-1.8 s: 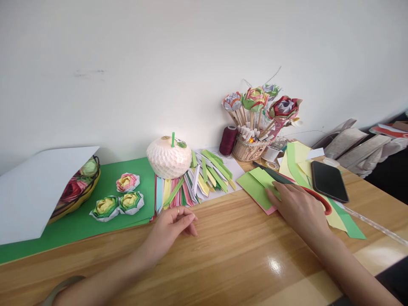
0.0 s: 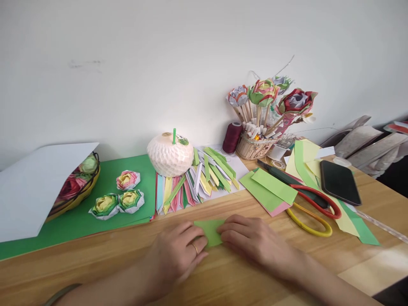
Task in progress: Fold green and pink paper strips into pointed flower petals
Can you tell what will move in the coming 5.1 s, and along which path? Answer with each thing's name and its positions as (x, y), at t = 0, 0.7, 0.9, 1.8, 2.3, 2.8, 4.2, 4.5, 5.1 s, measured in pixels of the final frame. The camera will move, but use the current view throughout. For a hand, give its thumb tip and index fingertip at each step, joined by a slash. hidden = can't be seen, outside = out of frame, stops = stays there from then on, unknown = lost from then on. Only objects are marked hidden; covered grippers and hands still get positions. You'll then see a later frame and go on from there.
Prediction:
light green paper strip: (211, 232) (216, 231) (215, 231) (216, 229) (222, 226) (220, 226) (215, 233) (215, 234) (233, 216)
left hand: (206, 245)/(209, 244) (199, 235)/(203, 234) (197, 237)/(199, 236) (191, 230)/(195, 239) (207, 243)/(219, 234) (209, 248)/(217, 233) (193, 265)/(196, 244) (194, 271)/(197, 245) (192, 269)/(196, 243)
right hand: (227, 239)/(223, 246) (233, 224)/(231, 224) (233, 222)/(233, 223) (233, 221)/(238, 226) (236, 219)/(235, 226) (230, 266)/(222, 234) (244, 245)/(236, 227) (231, 240)/(226, 224) (250, 229)/(253, 239)

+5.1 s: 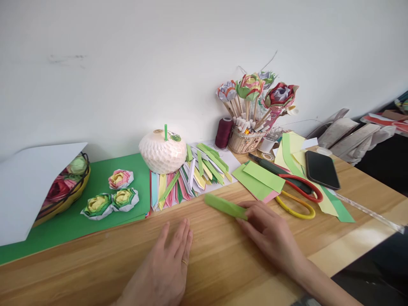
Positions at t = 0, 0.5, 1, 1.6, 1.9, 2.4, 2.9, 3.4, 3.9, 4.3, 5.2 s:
light green paper strip: (226, 207) (201, 221) (207, 225) (200, 213) (199, 210) (198, 208) (198, 210) (198, 210) (208, 227) (203, 228) (218, 233)
left hand: (189, 259)/(192, 235) (189, 237)/(202, 221) (189, 223)/(194, 229) (184, 214)/(189, 217) (184, 219)/(189, 224) (184, 219)/(188, 224) (186, 221)/(192, 233) (187, 222)/(191, 235) (190, 219)/(195, 215) (194, 223)/(196, 221) (195, 236)/(203, 223)
right hand: (242, 217)/(245, 225) (218, 241)/(202, 239) (209, 236)/(211, 246) (201, 223)/(201, 230) (201, 220)/(203, 227) (202, 216)/(203, 226) (204, 217)/(204, 225) (205, 218)/(201, 221) (205, 236)/(196, 231) (206, 226)/(198, 231) (210, 212)/(205, 209)

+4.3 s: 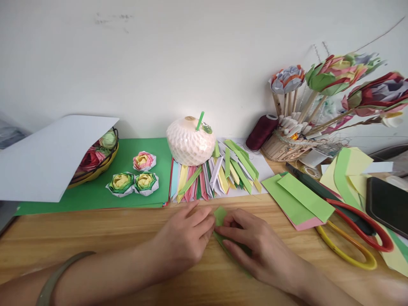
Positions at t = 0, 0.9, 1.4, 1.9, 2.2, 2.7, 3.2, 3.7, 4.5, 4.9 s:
light green paper strip: (222, 238) (238, 248) (240, 252) (239, 251) (239, 254) (237, 254) (237, 255) (237, 257) (234, 257) (233, 256)
left hand: (213, 229)/(214, 227) (211, 243)/(221, 230) (215, 238)/(226, 228) (216, 235)/(226, 225) (216, 233)/(226, 224) (217, 233)/(225, 225) (215, 234)/(226, 224) stops
right hand: (226, 238)/(215, 240) (231, 221)/(226, 216) (232, 219)/(224, 216) (234, 218)/(226, 216) (235, 219)/(225, 217) (237, 221)/(227, 223) (234, 227)/(228, 229) (233, 228)/(228, 232) (242, 225)/(230, 227) (256, 233)/(252, 248)

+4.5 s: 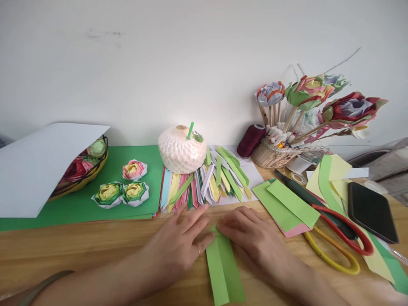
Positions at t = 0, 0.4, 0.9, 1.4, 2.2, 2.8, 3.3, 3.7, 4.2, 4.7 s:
light green paper strip: (224, 268) (222, 267) (218, 256) (223, 229) (222, 227) (222, 226) (224, 226) (227, 229) (227, 230) (227, 233)
left hand: (204, 245)/(215, 234) (203, 244)/(214, 233) (203, 240)/(216, 226) (209, 251)/(216, 244) (209, 252)/(213, 248) (211, 254)/(215, 247) (210, 254)/(217, 244) (210, 253)/(215, 243) (209, 249)/(218, 242) (206, 251)/(216, 242)
right hand: (232, 234)/(220, 236) (245, 242)/(241, 257) (234, 265)/(229, 280) (228, 245)/(226, 254) (231, 239)/(231, 249) (231, 240)/(231, 249) (235, 248)/(229, 260) (233, 250)/(228, 261) (227, 251)/(224, 257) (241, 256)/(245, 277)

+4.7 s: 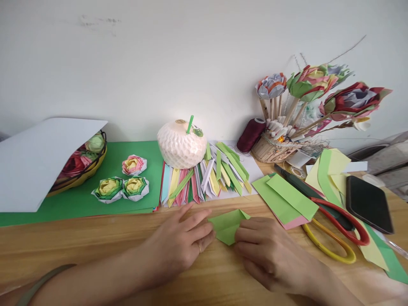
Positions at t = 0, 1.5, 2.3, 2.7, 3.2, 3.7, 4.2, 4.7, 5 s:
light green paper strip: (228, 226) (230, 246) (227, 249) (227, 251) (226, 250) (228, 248) (221, 234) (222, 236) (221, 221)
left hand: (207, 243)/(217, 234) (198, 237)/(218, 228) (202, 234)/(217, 232) (197, 233)/(218, 230) (198, 234)/(218, 230) (198, 234)/(217, 230) (200, 238)/(215, 240) (205, 243)/(217, 244) (206, 244)/(217, 245)
right hand: (241, 248)/(245, 267) (231, 217)/(226, 219) (227, 228)/(220, 226) (227, 231)/(221, 229) (230, 228)/(224, 232) (235, 226)/(224, 227) (230, 234)/(221, 234) (230, 234)/(223, 236) (225, 238)/(228, 247)

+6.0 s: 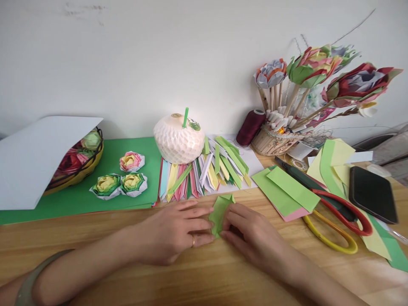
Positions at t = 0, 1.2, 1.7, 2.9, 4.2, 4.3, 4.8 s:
light green paper strip: (219, 215) (215, 222) (213, 216) (212, 219) (211, 216) stops
left hand: (199, 238)/(217, 238) (197, 236)/(199, 238) (199, 220)/(197, 227) (199, 222)/(199, 231) (197, 216)/(195, 229) (197, 217)/(194, 229) (200, 218)/(202, 227)
right hand: (225, 228)/(226, 236) (236, 214)/(226, 214) (232, 218)/(233, 225) (231, 220)/(233, 232) (227, 215)/(231, 226) (227, 214)/(232, 226) (227, 224)/(222, 227)

